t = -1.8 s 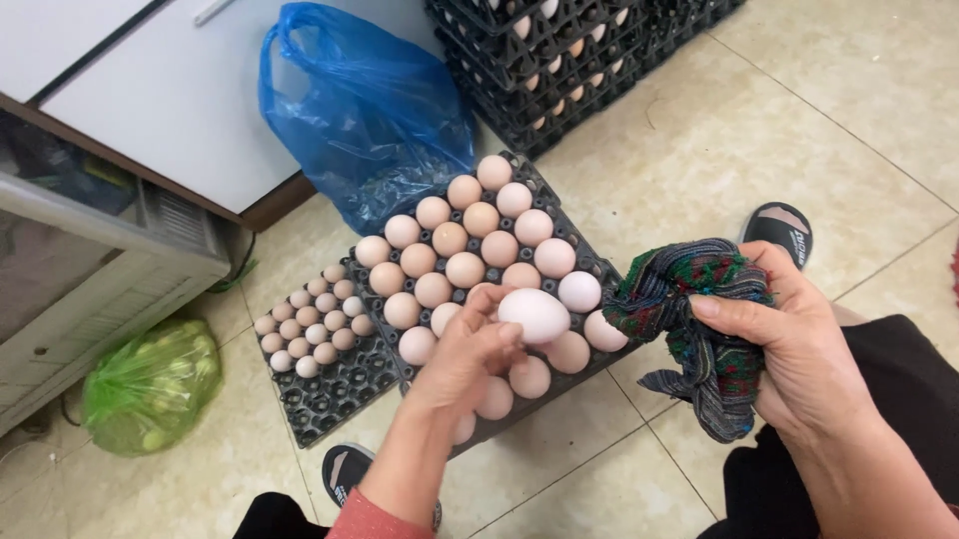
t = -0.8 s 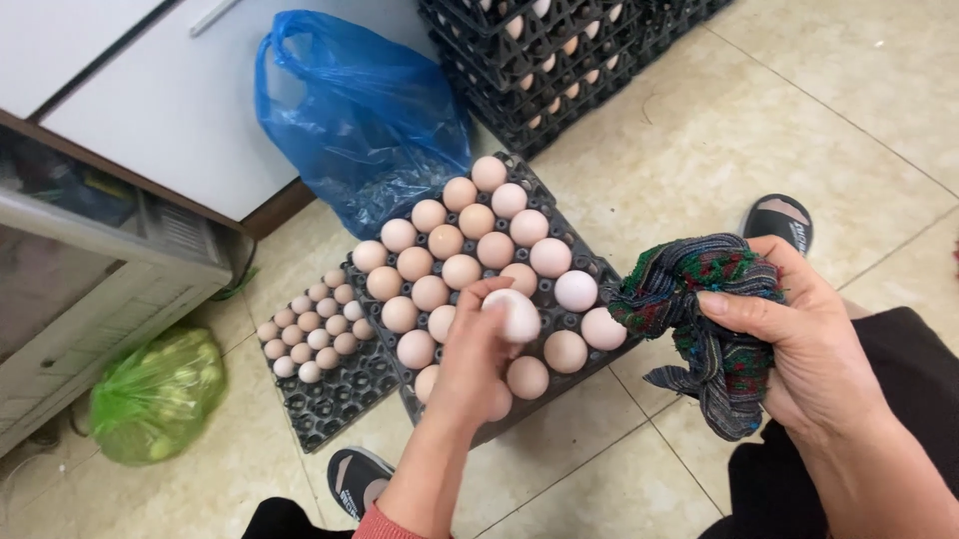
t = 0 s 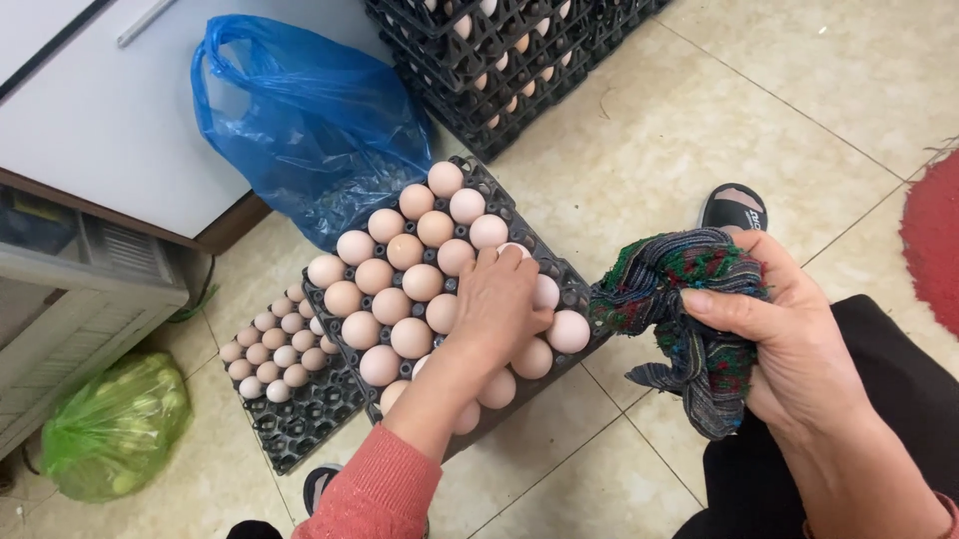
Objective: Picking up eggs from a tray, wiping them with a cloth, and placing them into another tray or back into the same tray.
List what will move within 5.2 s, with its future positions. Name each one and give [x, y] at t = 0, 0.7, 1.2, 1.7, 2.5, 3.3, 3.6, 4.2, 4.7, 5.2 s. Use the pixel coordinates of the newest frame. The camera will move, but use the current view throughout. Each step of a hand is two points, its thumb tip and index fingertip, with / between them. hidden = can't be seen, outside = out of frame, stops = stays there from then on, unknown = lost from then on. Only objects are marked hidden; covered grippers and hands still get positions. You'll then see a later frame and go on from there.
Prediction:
dark striped cloth with green and red pattern: [689, 314] [663, 311] [672, 319] [664, 323] [619, 320] [592, 336] [599, 333] [585, 333] [602, 319] [591, 338]
pinkish-white egg: [542, 292] [480, 341] [492, 332] [520, 331] [574, 349] [549, 344] [549, 344] [546, 347] [546, 351] [548, 358]
left hand: [541, 311]/[532, 286] [486, 351]/[478, 286] [508, 367]/[480, 291] [529, 357]/[512, 285] [583, 394]/[565, 319] [573, 385]/[544, 324] [567, 384]/[544, 325] [567, 383]/[542, 325] [566, 389]/[535, 334] [568, 398]/[541, 341]
right hand: [701, 301]/[704, 245] [675, 293]/[682, 243] [685, 298]/[690, 249] [669, 308]/[688, 269] [606, 302]/[618, 273] [567, 336]/[581, 297] [585, 356]/[591, 289] [564, 352]/[575, 294] [596, 318]/[606, 277] [574, 354]/[580, 293]

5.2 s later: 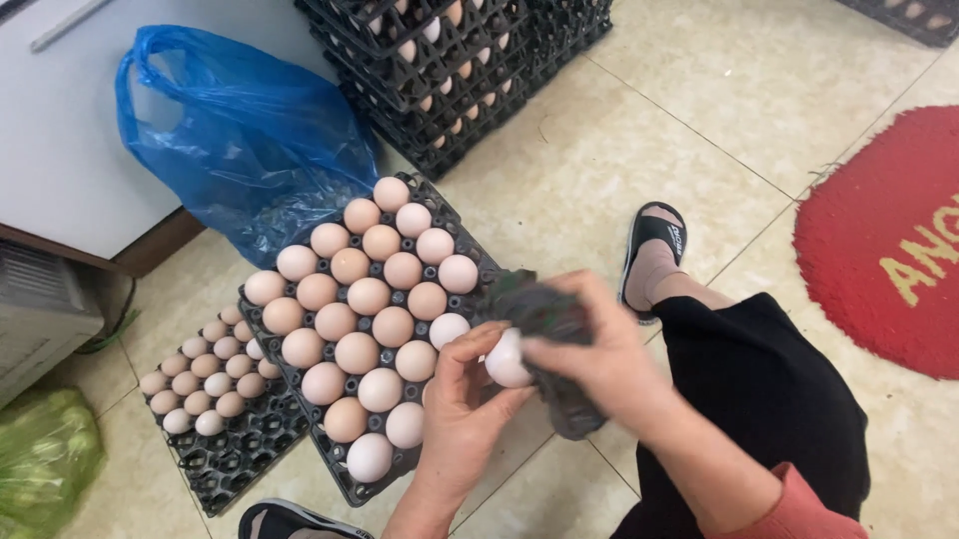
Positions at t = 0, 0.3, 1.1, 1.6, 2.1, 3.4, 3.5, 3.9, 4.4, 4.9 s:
dark striped cloth with green and red pattern: [548, 337] [559, 325] [554, 333] [630, 291] [612, 299] [703, 271] [705, 273] [701, 271] [696, 268] [701, 274]
pinkish-white egg: [509, 359] [515, 360] [510, 356] [504, 363] [480, 357] [489, 301] stops
pale pink egg: [523, 337] [523, 337] [523, 337] [523, 337] [523, 337] [522, 337] [522, 337] [500, 346] [466, 374] [520, 333]
left hand: [530, 396]/[502, 342] [533, 400]/[502, 343] [529, 396]/[500, 340] [503, 404]/[481, 326] [443, 358]/[505, 335] [529, 368]/[518, 318] [520, 356]/[515, 323] [505, 384]/[490, 314] [443, 352]/[468, 312] [532, 336]/[523, 295]
right hand: [534, 352]/[537, 295] [545, 322]/[554, 291] [534, 340]/[543, 297] [627, 284]/[650, 235] [608, 313]/[628, 259] [711, 254]/[757, 224] [711, 254]/[757, 223] [716, 255]/[755, 218] [719, 255]/[759, 210] [714, 256]/[749, 214]

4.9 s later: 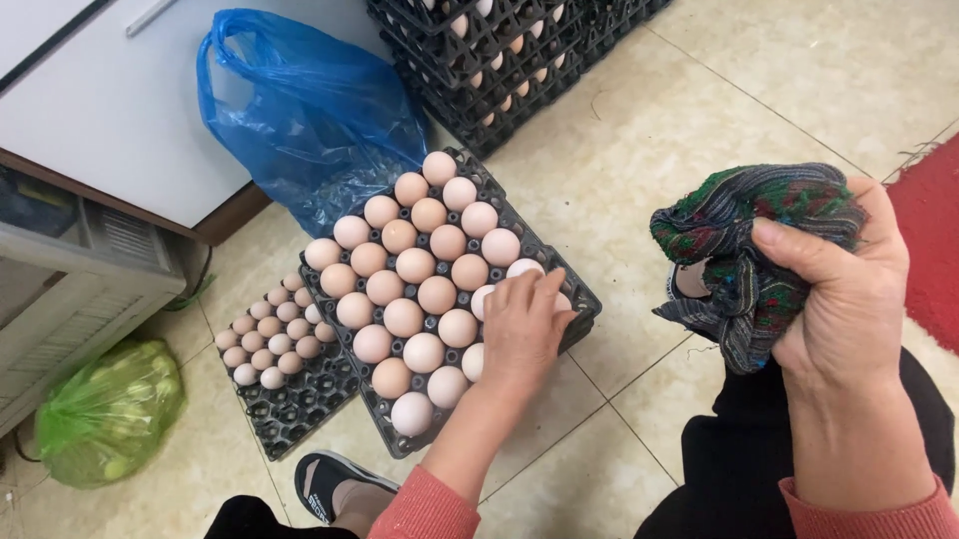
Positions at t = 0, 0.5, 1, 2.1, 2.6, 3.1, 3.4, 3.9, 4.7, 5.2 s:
dark striped cloth with green and red pattern: [752, 252] [742, 252] [748, 252] [731, 257] [692, 273] [571, 333] [613, 295] [640, 287] [673, 280] [685, 273]
light beige egg: hidden hidden [515, 334] [463, 358] [488, 350] [548, 367] [558, 357] [532, 342] [508, 328] [514, 330]
left hand: [568, 312]/[561, 270] [543, 324]/[532, 312] [495, 328]/[490, 303] [442, 338]/[477, 309] [464, 331]/[494, 319] [528, 332]/[546, 325] [535, 331]/[571, 312] [508, 324]/[547, 303] [534, 345]/[507, 306] [477, 367]/[443, 331]
right hand: [769, 232]/[813, 187] [761, 234]/[805, 189] [766, 232]/[809, 196] [757, 249]/[809, 185] [700, 275]/[732, 223] [554, 347]/[560, 312] [602, 288]/[620, 252] [636, 283]/[662, 241] [675, 268]/[707, 226] [691, 263]/[724, 220]

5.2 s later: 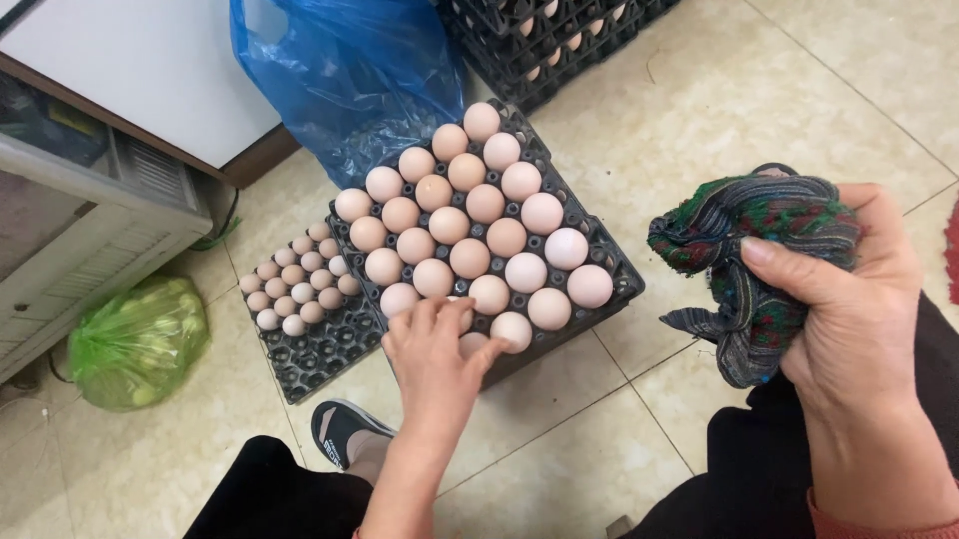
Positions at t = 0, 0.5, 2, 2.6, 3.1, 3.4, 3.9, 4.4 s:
dark striped cloth with green and red pattern: [752, 262] [753, 267] [745, 270] [737, 271] [737, 267] [737, 268] [739, 265] [723, 265]
pale pink egg: [472, 349] [472, 349] [472, 349] [469, 350] [448, 359] [442, 354] [484, 347] [484, 347]
left hand: [505, 340]/[474, 301] [528, 354]/[500, 304] [468, 360]/[449, 320] [488, 376]/[461, 336] [424, 339]/[448, 307] [440, 359]/[429, 323] [480, 364]/[434, 330] [465, 383]/[430, 343]
right hand: [761, 251]/[809, 205] [761, 256]/[807, 212] [755, 263]/[801, 208] [746, 261]/[786, 207] [744, 256]/[740, 217] [743, 261]/[786, 198] [747, 260]/[789, 194] [736, 250]/[726, 218]

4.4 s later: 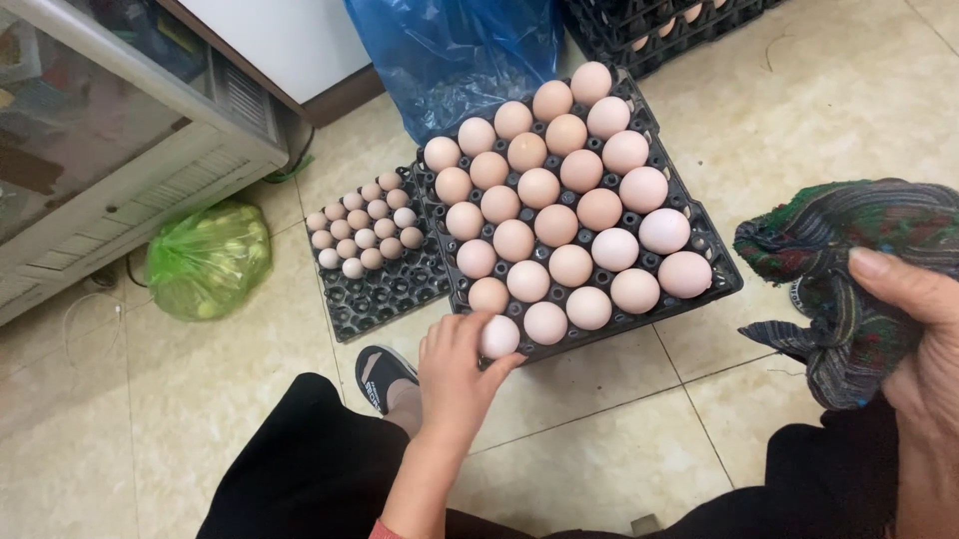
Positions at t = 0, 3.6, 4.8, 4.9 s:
dark striped cloth with green and red pattern: [842, 277] [236, 82] [403, 244] [379, 223]
partly filled black egg tray: [376, 256] [376, 256] [374, 278] [338, 268]
left hand: [519, 357]/[490, 311] [269, 340]/[270, 338] [253, 322]/[264, 320] [208, 333]/[220, 329]
right hand: [865, 262]/[857, 225] [165, 101]/[176, 95] [386, 223]/[390, 226] [354, 196]/[359, 201]

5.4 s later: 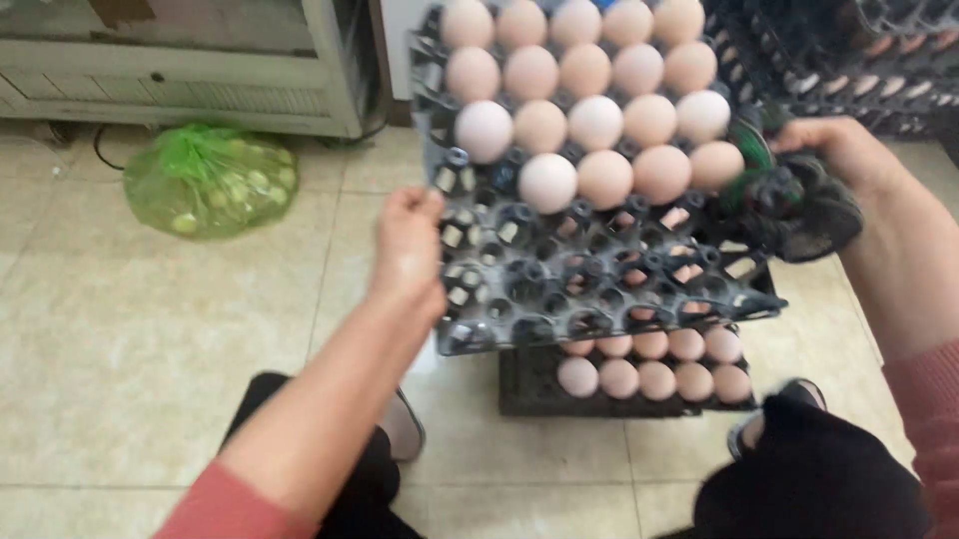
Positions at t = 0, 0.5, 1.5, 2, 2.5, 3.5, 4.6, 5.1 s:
dark striped cloth with green and red pattern: [787, 198] [824, 301] [845, 483] [754, 495] [683, 505] [847, 496] outside outside
partly filled black egg tray: [587, 172] [670, 273] [706, 312] [646, 327] [654, 328] [673, 322] [692, 349] [692, 349]
left hand: [434, 200]/[437, 196] [542, 271]/[544, 269] [585, 206]/[582, 220] [604, 202]/[602, 207] [616, 183]/[611, 191] [558, 250]/[528, 216] unknown
right hand: [788, 147]/[760, 147] [832, 267]/[808, 262] [846, 440]/[816, 402] unknown

